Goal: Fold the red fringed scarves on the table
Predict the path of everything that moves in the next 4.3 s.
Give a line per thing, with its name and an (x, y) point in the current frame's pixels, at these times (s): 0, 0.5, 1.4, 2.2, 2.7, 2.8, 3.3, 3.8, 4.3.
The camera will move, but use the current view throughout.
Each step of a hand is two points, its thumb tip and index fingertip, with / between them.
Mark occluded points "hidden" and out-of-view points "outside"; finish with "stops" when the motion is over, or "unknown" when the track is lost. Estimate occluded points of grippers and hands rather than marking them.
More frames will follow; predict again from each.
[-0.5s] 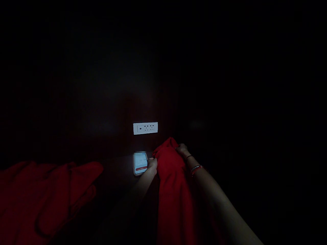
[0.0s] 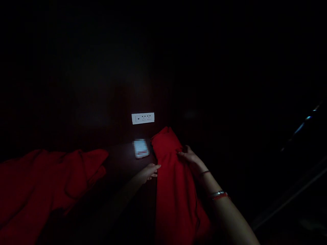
red fringed scarf: (175, 187) (177, 193) (186, 200) (189, 185) (187, 183) (188, 182) (196, 176) (191, 178) (189, 180)
right hand: (177, 149)/(182, 142) (189, 189)/(193, 170) (210, 196)/(207, 169) (212, 188)/(205, 178) (195, 176)/(193, 170) (195, 175)/(194, 173) (205, 159)/(201, 156) (208, 166)/(204, 155) (207, 180)/(201, 169)

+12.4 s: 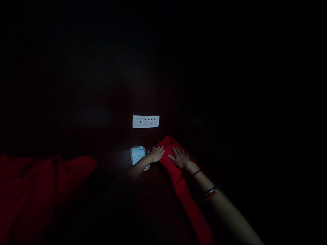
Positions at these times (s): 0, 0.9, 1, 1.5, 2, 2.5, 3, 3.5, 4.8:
red fringed scarf: (184, 184) outside (215, 242) (208, 225) (203, 221) (198, 217) stops
red fringed scarf: (38, 191) (38, 191) (38, 191) (38, 191) (38, 191) (38, 191) (38, 191) (38, 191) (92, 170)
right hand: (168, 153)/(173, 147) (197, 190)/(197, 177) (194, 178)/(195, 167) (199, 170)/(196, 168) unknown

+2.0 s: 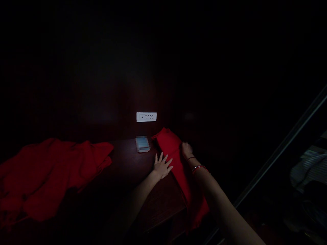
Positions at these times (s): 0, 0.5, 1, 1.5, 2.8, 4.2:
red fringed scarf: (56, 171) (56, 171) (56, 171) (56, 171) (106, 157) (155, 163)
left hand: (173, 166)/(173, 159) (169, 169)/(169, 160) (87, 169)/(85, 159) (82, 166)/(76, 158) (70, 164)/(58, 156) (34, 172)/(34, 168)

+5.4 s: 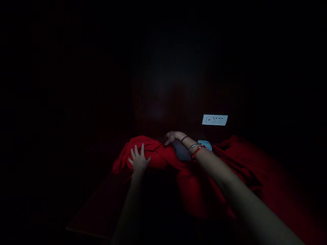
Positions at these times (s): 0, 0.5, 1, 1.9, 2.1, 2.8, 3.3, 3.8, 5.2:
red fringed scarf: (199, 180) (208, 184) (211, 190) (183, 189) (183, 189) (194, 183) (187, 182) (189, 175) (188, 185)
left hand: (150, 154)/(142, 144) (139, 157)/(141, 150) (189, 178)/(191, 164) (176, 168)/(177, 163) (175, 165)/(177, 161) (171, 170)/(178, 166) (169, 165)/(174, 163) (169, 160)/(170, 157) (177, 160)/(177, 157)
right hand: (166, 147)/(165, 141) (196, 133)/(191, 134) unknown

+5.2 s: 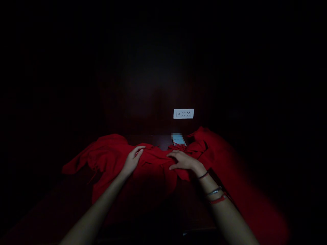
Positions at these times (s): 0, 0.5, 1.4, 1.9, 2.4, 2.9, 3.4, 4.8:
red fringed scarf: (153, 171) (154, 167) (169, 174) (173, 170) (168, 159) (142, 146) (145, 122) (174, 138)
left hand: (143, 150)/(145, 148) (149, 156)/(152, 144) (196, 138)/(189, 125) (179, 131)/(180, 133) (163, 118)/(165, 119) (128, 88)/(127, 87) (99, 105)/(101, 99) (147, 142)/(150, 134)
right hand: (171, 164)/(167, 156) (184, 137)/(180, 133) (191, 105)/(194, 104) (200, 111)/(201, 112) (200, 121)/(202, 123) (198, 145)/(198, 147) (224, 87)/(219, 88) (197, 108)/(196, 110)

